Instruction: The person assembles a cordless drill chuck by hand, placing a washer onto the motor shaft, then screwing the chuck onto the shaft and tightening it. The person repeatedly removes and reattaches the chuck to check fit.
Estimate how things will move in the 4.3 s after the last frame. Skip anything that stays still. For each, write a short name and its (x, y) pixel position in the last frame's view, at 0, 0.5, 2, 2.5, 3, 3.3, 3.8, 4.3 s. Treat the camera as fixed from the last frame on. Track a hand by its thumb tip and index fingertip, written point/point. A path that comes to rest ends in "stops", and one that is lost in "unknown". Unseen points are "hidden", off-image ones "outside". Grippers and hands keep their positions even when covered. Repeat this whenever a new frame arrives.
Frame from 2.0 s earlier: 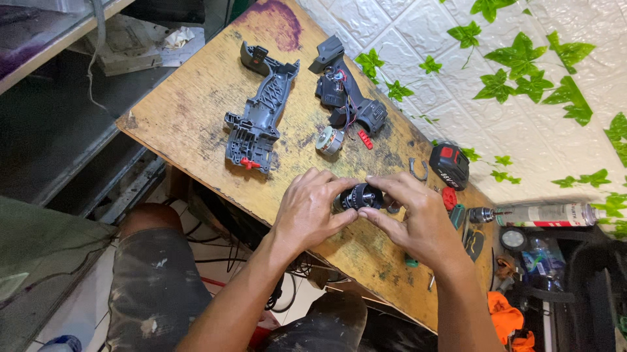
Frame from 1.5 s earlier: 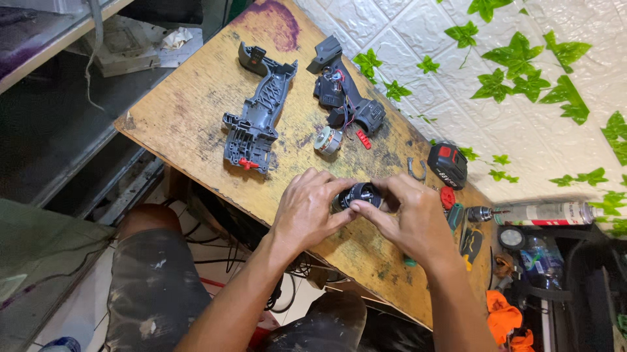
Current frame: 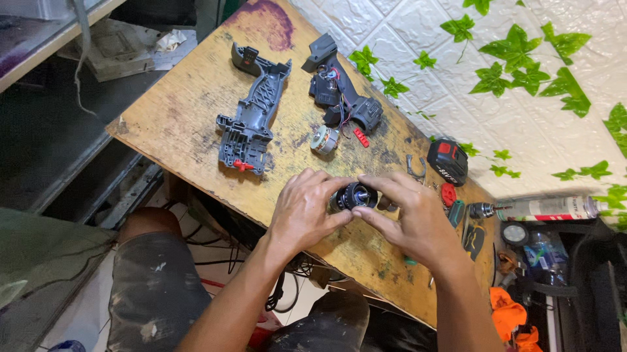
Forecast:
black numbered clutch collar: (362, 197) (363, 196) (370, 207) (369, 210) (372, 212) stops
left hand: (350, 215)/(351, 184) (352, 215)/(352, 182) (362, 224)/(370, 192) (365, 222)/(368, 196) (363, 221)/(365, 199) stops
right hand: (356, 211)/(358, 178) (368, 208)/(358, 182) (367, 223)/(379, 193) (369, 226)/(379, 196) (371, 228)/(379, 197) (372, 228)/(380, 198) stops

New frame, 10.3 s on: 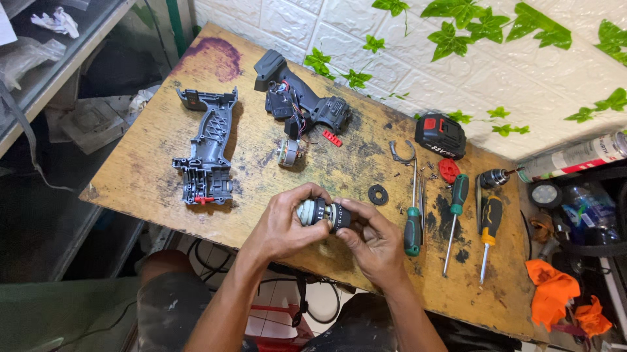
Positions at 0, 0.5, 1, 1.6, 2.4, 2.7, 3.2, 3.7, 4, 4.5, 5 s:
drill gearbox with metal shaft: (312, 211) (313, 214) (311, 210) (313, 212) (318, 215) (321, 214) (330, 199) (314, 198) stops
black numbered clutch collar: (340, 217) (343, 218) (340, 215) (345, 215) (351, 223) (364, 227) (372, 217) (362, 215) (367, 217) (365, 215) (359, 226)
left hand: (322, 224)/(328, 210) (331, 229)/(330, 209) (320, 222)/(326, 207) (337, 229)/(329, 204) (339, 232)/(338, 203) (339, 237)/(339, 205) (351, 226)/(344, 184) (334, 223)/(326, 168) (328, 222)/(298, 170) (350, 219)/(353, 192) (351, 228)/(356, 198)
right hand: (340, 234)/(342, 205) (357, 207)/(340, 200) (348, 216)/(343, 200) (354, 217)/(349, 198) (343, 231)/(345, 206) (353, 228)/(355, 207) (365, 220)/(370, 202) (355, 221)/(368, 204) (362, 225)/(374, 209) (367, 233)/(375, 217) (369, 242)/(369, 241)

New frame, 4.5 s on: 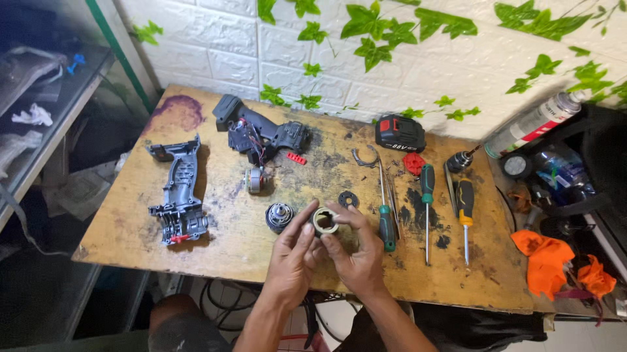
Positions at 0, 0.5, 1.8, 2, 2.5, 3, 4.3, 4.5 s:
black numbered clutch collar: (325, 221) (323, 232) (328, 235) (330, 237) (330, 238) (332, 238) (332, 251) (336, 242)
left hand: (313, 227)/(316, 202) (315, 235)/(320, 208) (323, 243)/(326, 218) (324, 245)/(329, 220) (325, 246)/(330, 221) (328, 250)/(330, 223) (327, 236)/(340, 234) (320, 243)/(339, 219)
right hand: (326, 237)/(333, 221) (331, 245)/(333, 244) (334, 253)/(335, 246) (334, 255)/(337, 250) (336, 257)/(332, 246) (340, 255)/(335, 246) (340, 266)/(339, 260) (345, 260)/(339, 251)

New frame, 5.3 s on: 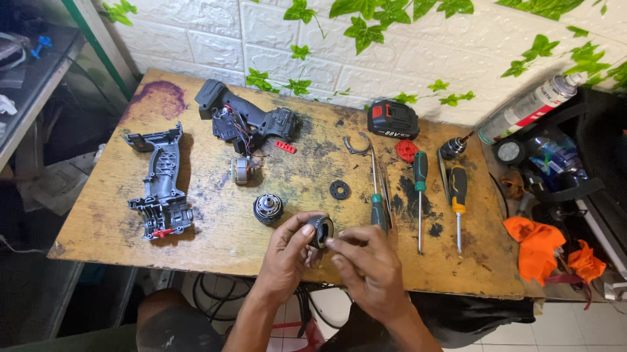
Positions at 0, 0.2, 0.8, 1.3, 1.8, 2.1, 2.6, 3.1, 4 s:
black numbered clutch collar: (320, 232) (320, 232) (321, 230) (321, 230) (325, 230) (322, 234) (324, 233) (335, 242) (331, 234)
left hand: (313, 227)/(323, 218) (314, 227)/(325, 220) (314, 225)/(328, 219) (312, 226)/(327, 218) (317, 235)/(330, 211) (310, 229)/(328, 220) (316, 235)/(330, 214) (342, 265)/(326, 220) (331, 251)/(326, 216)
right hand: (338, 259)/(329, 239) (336, 247)/(334, 224) (330, 254)/(325, 227) (329, 262)/(318, 240) (333, 252)/(320, 240) (317, 266)/(317, 242) (328, 241)/(336, 215) (335, 239)/(338, 225) (340, 249)/(346, 221)

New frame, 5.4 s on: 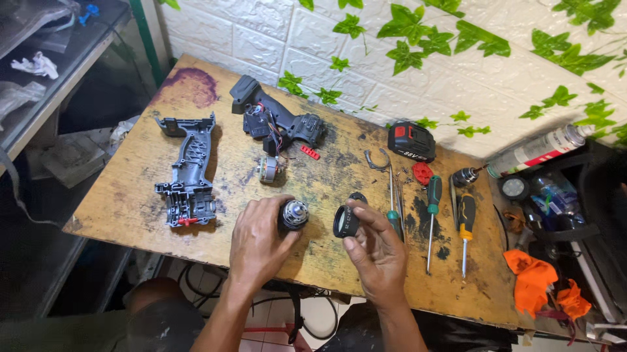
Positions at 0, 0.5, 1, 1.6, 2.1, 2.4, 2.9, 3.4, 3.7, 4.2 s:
drill gearbox with metal shaft: (293, 214) (297, 223) stops
black numbered clutch collar: (345, 221) (321, 225) (306, 224) (303, 224) (301, 224) (300, 224) (323, 216) (362, 218) (365, 222) (363, 224)
left hand: (297, 231)/(290, 200) (302, 238)/(302, 207) stops
right hand: (349, 239)/(357, 212) (317, 241)/(324, 210) (302, 241)/(315, 211) (298, 241)/(312, 209) (297, 240)/(316, 207) (297, 242)/(320, 209) (317, 232)/(353, 207) (377, 228)/(368, 197) (381, 230)/(366, 200) (381, 231)/(365, 203)

